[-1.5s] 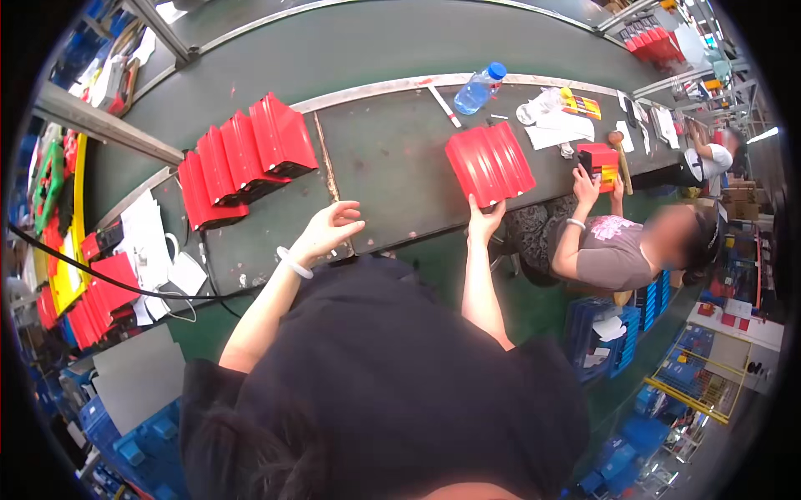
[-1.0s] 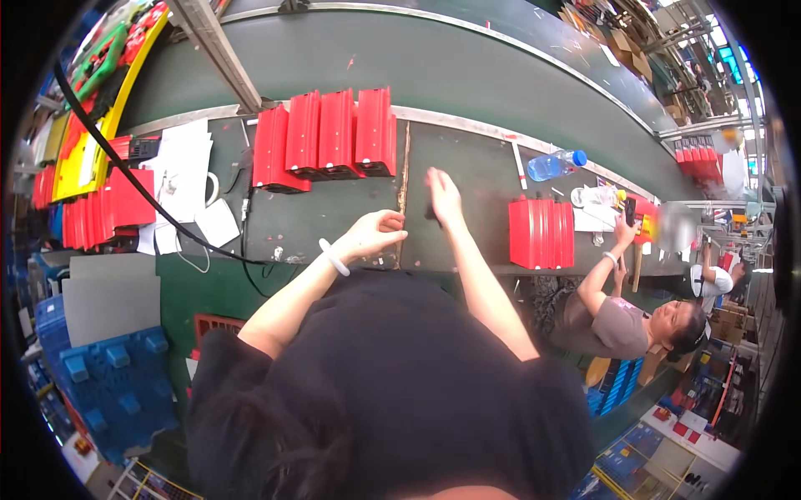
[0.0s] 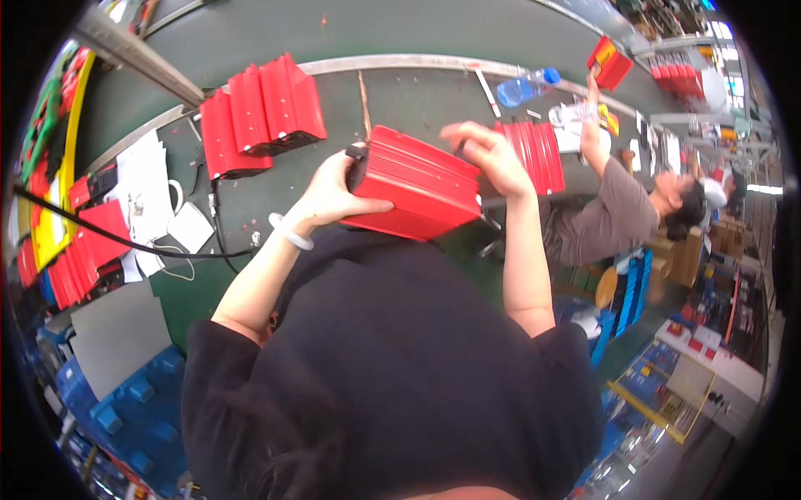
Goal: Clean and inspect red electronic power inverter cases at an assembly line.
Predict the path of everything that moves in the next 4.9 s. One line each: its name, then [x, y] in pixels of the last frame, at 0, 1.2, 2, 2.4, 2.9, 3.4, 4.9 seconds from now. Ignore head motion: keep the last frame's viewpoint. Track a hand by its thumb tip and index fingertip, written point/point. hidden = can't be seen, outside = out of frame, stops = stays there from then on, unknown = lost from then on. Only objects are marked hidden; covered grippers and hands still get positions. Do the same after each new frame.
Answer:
red ribbed inverter case: [413, 185] [402, 196] [408, 199] [404, 198] [395, 200] [380, 155] [388, 95]
dark grey cleaning cloth: [464, 151] [470, 204] [455, 163] [441, 163] [427, 160] [456, 176] [411, 144]
left hand: [389, 211]/[389, 158] [373, 208]/[366, 176] [381, 221]/[373, 180] [384, 220]/[373, 178] [375, 216]/[364, 182] [338, 141]/[344, 139] [315, 90]/[355, 89]
right hand: [460, 148]/[451, 143] [476, 182]/[471, 176] [456, 172]/[459, 165] [439, 175]/[436, 165] [434, 171]/[431, 159] [458, 177]/[458, 175] [425, 184]/[410, 172]

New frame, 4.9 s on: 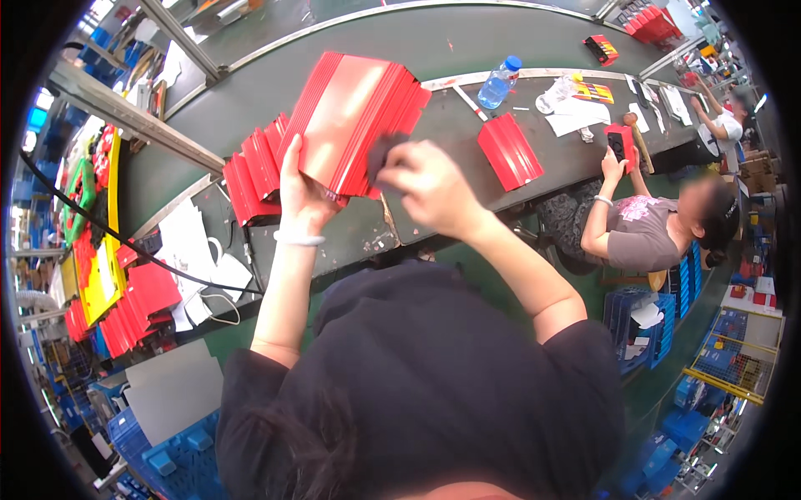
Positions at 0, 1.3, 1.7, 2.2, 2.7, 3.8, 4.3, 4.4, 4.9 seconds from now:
red ribbed inverter case: [354, 122] [355, 136] [372, 128] [377, 148] [369, 170] [329, 192] [356, 207] [356, 209] [378, 199]
dark grey cleaning cloth: [383, 156] [422, 122] [389, 144] [418, 141] [413, 180] [381, 266] [383, 188] [388, 192] [415, 174]
left hand: [297, 134]/[333, 128] [295, 144]/[328, 142] [315, 139]/[346, 136] [327, 159]/[355, 151] [315, 184]/[349, 172] [285, 227]/[315, 200] [323, 242]/[350, 212] [323, 240]/[349, 214] [337, 218]/[358, 207]
right hand: [407, 188]/[388, 179] [439, 131]/[425, 117] [403, 143]/[389, 129] [432, 138]/[420, 127] [441, 161]/[427, 150] [396, 240]/[373, 241] [378, 187]/[367, 179] [381, 190]/[372, 181] [416, 167]/[398, 169]

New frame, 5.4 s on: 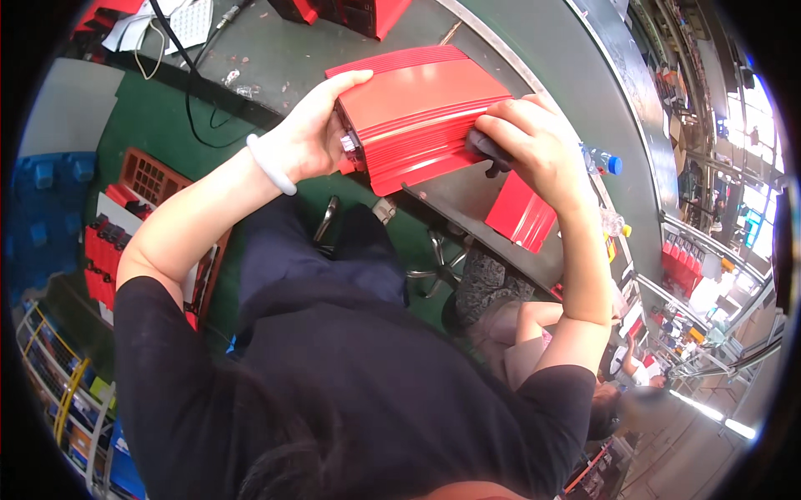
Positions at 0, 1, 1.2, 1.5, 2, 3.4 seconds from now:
red ribbed inverter case: [419, 115] [425, 143] [444, 133] [467, 122] [473, 125] [476, 131]
left hand: [371, 72]/[389, 94] [384, 102]/[391, 124] [398, 91]/[410, 122] [298, 237]/[298, 231] [273, 291]/[267, 293] [301, 265]/[303, 254]
right hand: [494, 144]/[482, 120] [468, 160]/[476, 109] [469, 160]/[487, 125] [478, 156]/[507, 132] [485, 156]/[514, 139] [490, 166]/[518, 148]

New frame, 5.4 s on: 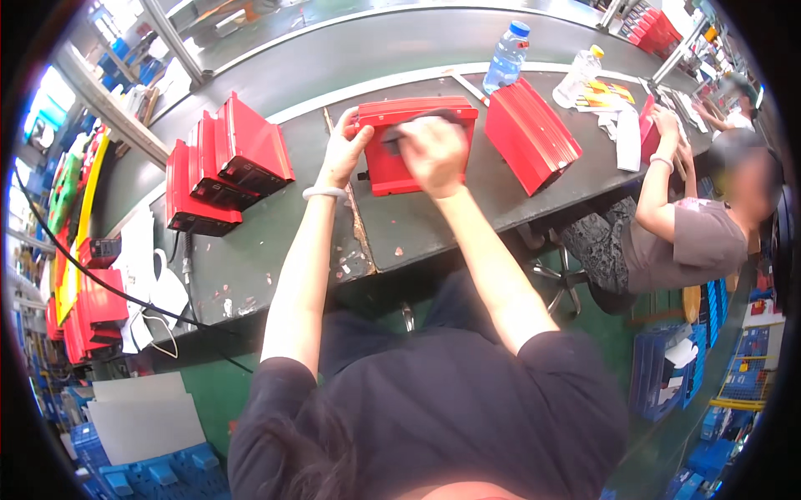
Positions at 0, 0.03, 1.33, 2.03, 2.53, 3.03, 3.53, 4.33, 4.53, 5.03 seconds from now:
red ribbed inverter case: [407, 145] [411, 144] [443, 186] [456, 150] [409, 182] [414, 181] [427, 188] [431, 190] [430, 190] [437, 192]
dark grey cleaning cloth: [403, 132] [426, 128] [501, 257] [496, 237] [473, 270] [466, 299] [516, 195] [498, 184] [497, 184] [519, 171]
left hand: [376, 125]/[366, 104] [377, 124]/[368, 104] [399, 207]/[402, 152] [333, 185]/[323, 138] [328, 171]/[320, 104] [339, 114]/[375, 115] [373, 113]/[384, 112] [401, 110]/[399, 113] [404, 108]/[401, 113] [395, 116]/[400, 113]
right hand: [411, 140]/[409, 134] [431, 133]/[431, 127] [500, 184]/[477, 200] [505, 184]/[489, 168] [484, 184]/[447, 194] [462, 249]/[428, 282] [503, 181]/[502, 163] [477, 189]/[476, 178] [478, 189]/[476, 179] [519, 127]/[509, 118]

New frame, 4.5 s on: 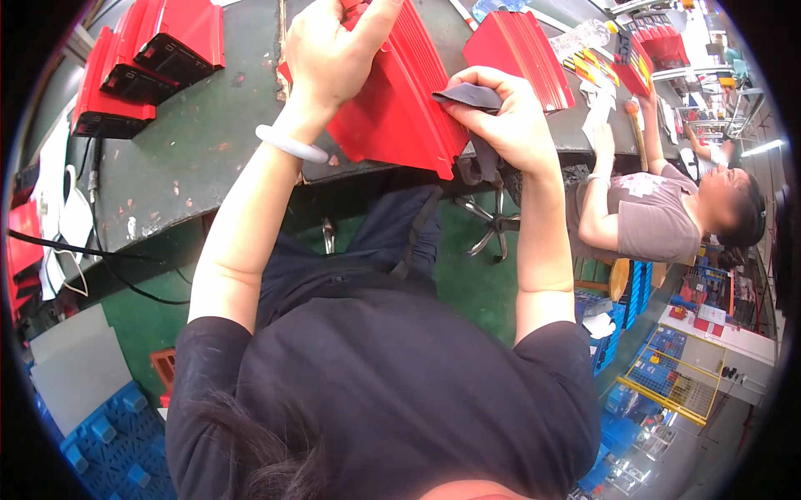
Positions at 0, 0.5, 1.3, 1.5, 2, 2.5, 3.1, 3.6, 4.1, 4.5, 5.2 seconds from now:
red ribbed inverter case: [390, 94] [398, 98] [369, 75] [369, 72] [292, 101] [431, 46] [476, 59] [488, 66] stops
red ribbed inverter case: [182, 40] [182, 40] [182, 40] [182, 40] [182, 40] [182, 40] [182, 40] [182, 40] [223, 9] [301, 96] [323, 107]
dark grey cleaning cloth: [472, 106] [502, 100] [430, 80] [497, 153] [379, 208] hidden hidden [303, 66] [274, 34] [412, 88] [398, 39]
left hand: outside outside/[374, 1] outside/[348, 1] outside [227, 66]/[252, 44] [300, 26]/[280, 8] [462, 98]/[447, 73] [308, 109]/[291, 91] [218, 141]/[188, 122] [252, 117]/[242, 63] [316, 158]/[269, 101]
right hand: [447, 107]/[448, 94] [518, 54]/[509, 41] [397, 92]/[428, 38] [508, 66]/[496, 80] [418, 106]/[357, 124] [475, 86]/[521, 64] [465, 93]/[532, 74] [255, 4]/outside outside [362, 21]/[337, 31] [387, 31]/[401, 24]

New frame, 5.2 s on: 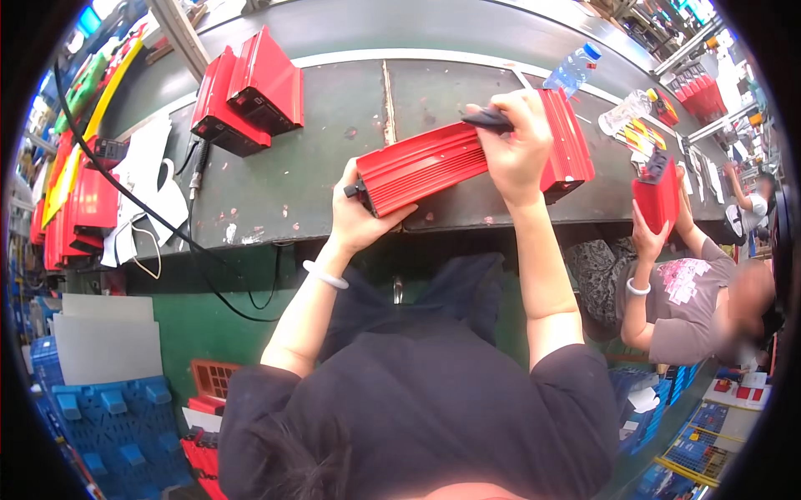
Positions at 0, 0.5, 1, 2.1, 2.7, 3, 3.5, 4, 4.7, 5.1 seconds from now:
red ribbed inverter case: [423, 169] [411, 170] [423, 165] [377, 138] [384, 140] [372, 126] [372, 109] [349, 87] [359, 107] [369, 110]
dark grey cleaning cloth: [488, 120] [438, 166] [372, 153] [501, 140] [490, 120] [462, 131] [430, 142] [438, 210] [509, 95] [442, 102]
left hand: [415, 210]/[381, 155] [419, 203]/[389, 160] [409, 203]/[382, 161] [325, 138]/[337, 125] [315, 139]/[347, 133] [309, 128]/[337, 119] [314, 110]/[336, 104] [279, 104]/[317, 96] [288, 118]/[326, 109] [302, 116]/[337, 106]
right hand: [480, 113]/[491, 108] [444, 168]/[437, 149] [396, 182]/[386, 171] [526, 132]/[533, 129] [489, 111]/[495, 103] [469, 120]/[465, 105] [426, 175]/[417, 161] [436, 179]/[424, 173] [503, 103]/[513, 95] [447, 88]/[447, 66]

